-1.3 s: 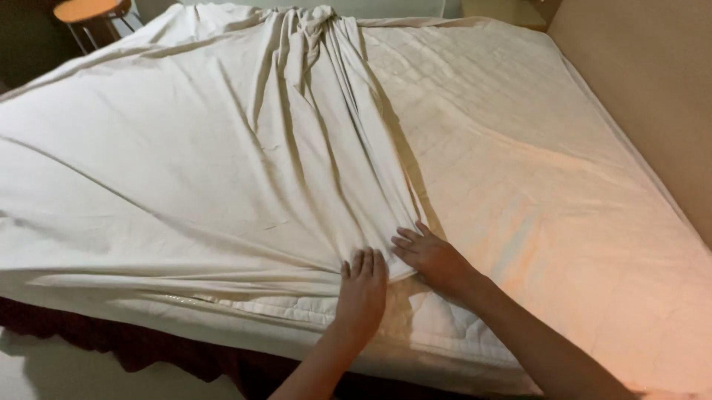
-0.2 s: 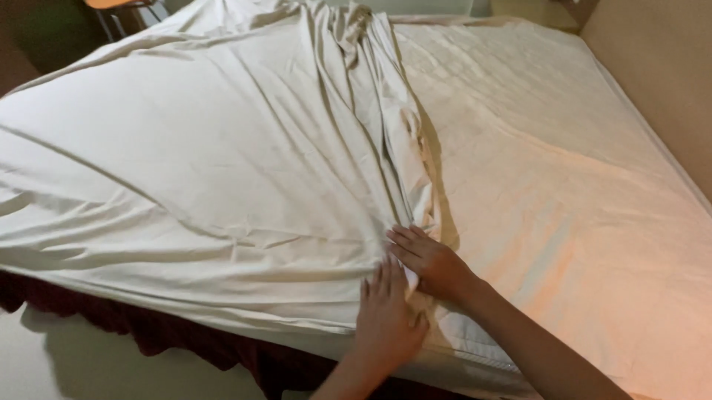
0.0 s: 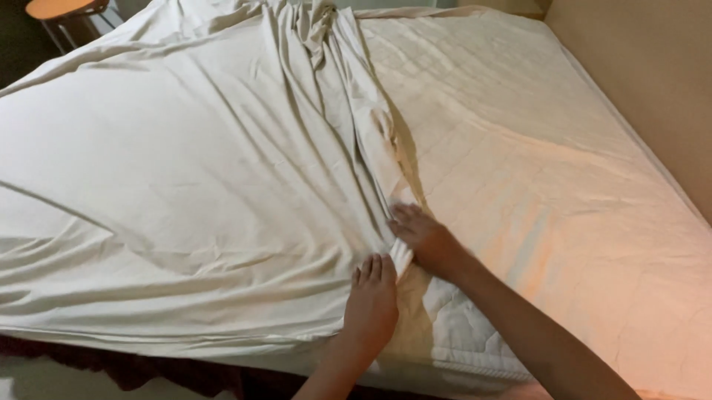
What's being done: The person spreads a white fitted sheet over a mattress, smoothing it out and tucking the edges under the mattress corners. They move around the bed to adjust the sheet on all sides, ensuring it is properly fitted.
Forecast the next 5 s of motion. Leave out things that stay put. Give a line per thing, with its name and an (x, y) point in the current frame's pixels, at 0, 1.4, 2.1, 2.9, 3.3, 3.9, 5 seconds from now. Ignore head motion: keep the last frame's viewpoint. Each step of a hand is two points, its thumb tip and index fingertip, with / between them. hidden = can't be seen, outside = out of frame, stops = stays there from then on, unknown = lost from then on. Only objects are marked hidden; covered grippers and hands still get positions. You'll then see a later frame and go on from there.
white fitted sheet: (200, 178) (218, 178) (239, 168) (274, 157) (236, 136) (258, 116) (306, 108)
left hand: (389, 292)/(382, 256) (484, 380)/(467, 320) (429, 315)/(415, 284) (442, 256)/(425, 221) (413, 203)/(391, 178) (419, 181)/(401, 155) (496, 230)/(501, 210)
right hand: (411, 242)/(389, 221) (483, 318)/(459, 285) (441, 283)/(418, 250) (468, 206)/(461, 191) (433, 187)/(428, 168) (428, 175)/(433, 172) (476, 158)/(462, 144)

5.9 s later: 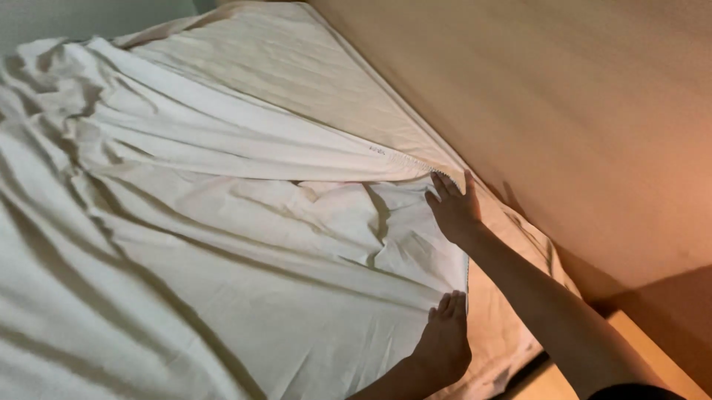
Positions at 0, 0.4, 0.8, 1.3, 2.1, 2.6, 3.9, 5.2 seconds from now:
white fitted sheet: (178, 239) (254, 243) (275, 232) (331, 229) (265, 238) (241, 237) stops
left hand: (457, 341)/(458, 297) (506, 377)/(496, 328) (515, 388)/(508, 339) (545, 355)/(548, 314) outside/(445, 364) (428, 294)/(431, 256) (373, 292)/(380, 211) (436, 269)/(454, 238)
right hand: (441, 210)/(430, 191) (491, 237)/(478, 212) (506, 236)/(493, 210) (547, 254)/(548, 228) (495, 288)/(492, 264) (470, 312)/(496, 284) (547, 383)/(619, 347) (439, 314)/(492, 314)

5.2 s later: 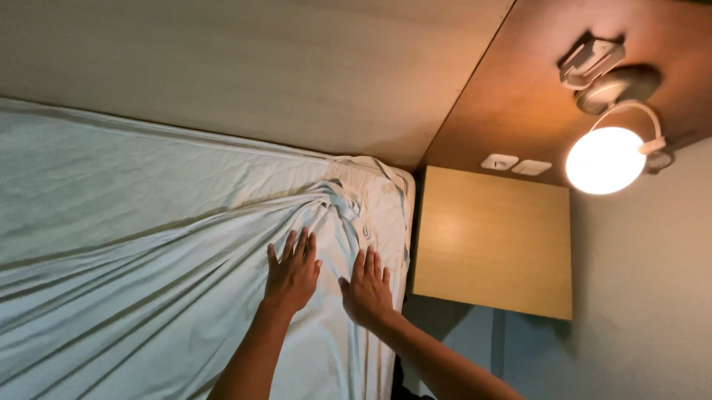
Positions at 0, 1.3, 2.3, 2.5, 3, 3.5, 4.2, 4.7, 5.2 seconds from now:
white fitted sheet: (167, 317) (255, 252) (275, 258) (283, 251) (297, 237) (299, 235) (305, 227) (300, 227) (305, 235)
left hand: (319, 263)/(311, 235) (339, 228)/(336, 218) (375, 212)/(370, 204) (386, 203)/(380, 196) (396, 190)/(390, 187) (397, 189)/(390, 186) (400, 179)/(396, 178) (395, 178)/(390, 176) (403, 173)/(397, 164)
right hand: (341, 282)/(363, 252) (354, 233)/(377, 222) (393, 219)/(411, 214) (402, 213)/(419, 207) (403, 198)/(417, 194) (404, 194)/(415, 189) (415, 185)/(421, 182) (422, 181)/(423, 181) (431, 180)/(425, 182)

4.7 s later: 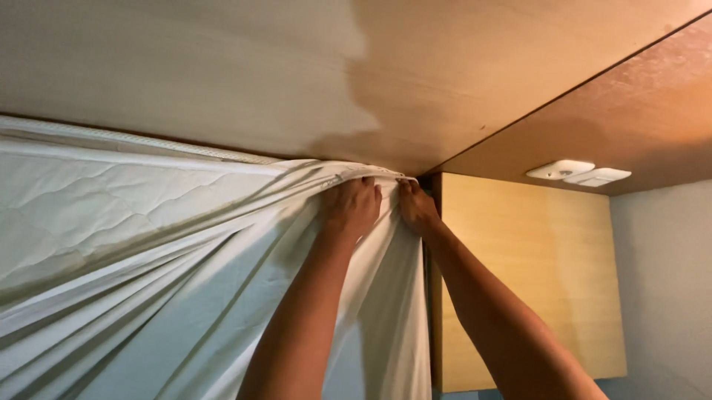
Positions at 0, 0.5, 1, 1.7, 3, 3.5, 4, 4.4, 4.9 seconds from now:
white fitted sheet: (206, 300) (219, 302) (214, 313) (216, 291) (182, 300) outside stops
left hand: (378, 188)/(367, 183) (391, 178)/(376, 162) (369, 188)/(365, 181) (371, 162)/(364, 166) (329, 170)/(331, 163) (359, 232)/(341, 191) (288, 322)/(248, 279) outside outside
right hand: (406, 184)/(404, 182) (405, 176)/(395, 177) (393, 181)/(390, 184) (395, 179)/(396, 189) (390, 180)/(389, 177) (374, 229)/(388, 192) (367, 274)/(377, 224) (288, 366)/(287, 283) outside

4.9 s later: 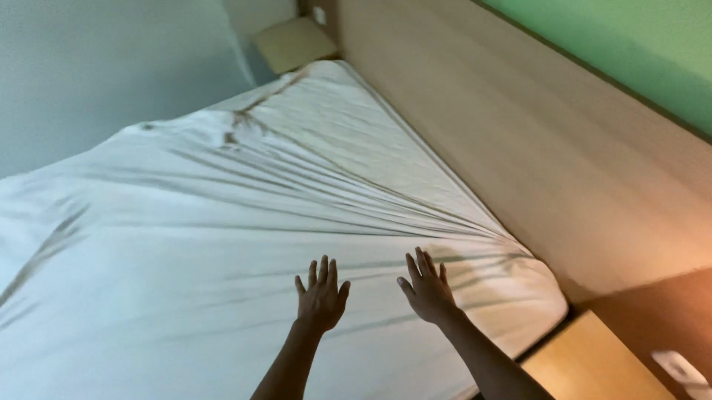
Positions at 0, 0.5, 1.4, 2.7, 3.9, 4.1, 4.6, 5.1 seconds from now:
left hand: (347, 283)/(331, 260) (190, 382)/(165, 361) outside outside outside outside outside outside
right hand: (399, 278)/(409, 252) (264, 345)/(269, 307) outside outside outside outside outside outside

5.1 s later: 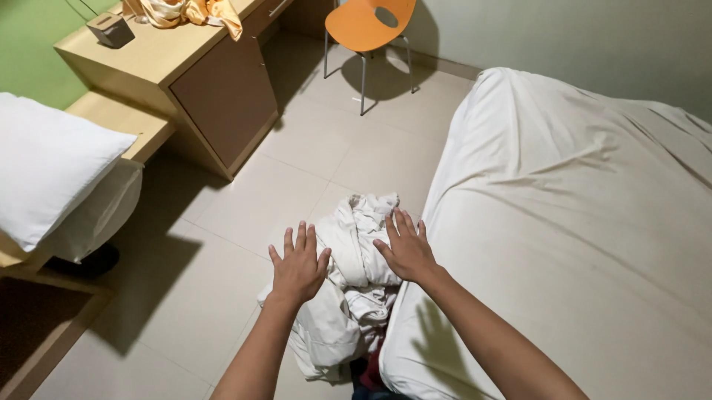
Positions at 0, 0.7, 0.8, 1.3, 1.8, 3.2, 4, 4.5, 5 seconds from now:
left hand: (328, 251)/(310, 226) (265, 170)/(260, 151) (258, 157)/(255, 139) (270, 122)/(271, 107) (314, 67)/(316, 55) outside outside outside outside
right hand: (376, 242)/(389, 216) (304, 168)/(326, 153) (293, 160)/(317, 145) (301, 125)/(325, 116) (348, 82)/(371, 78) (430, 20)/(450, 18) (494, 3)/(514, 5) outside outside

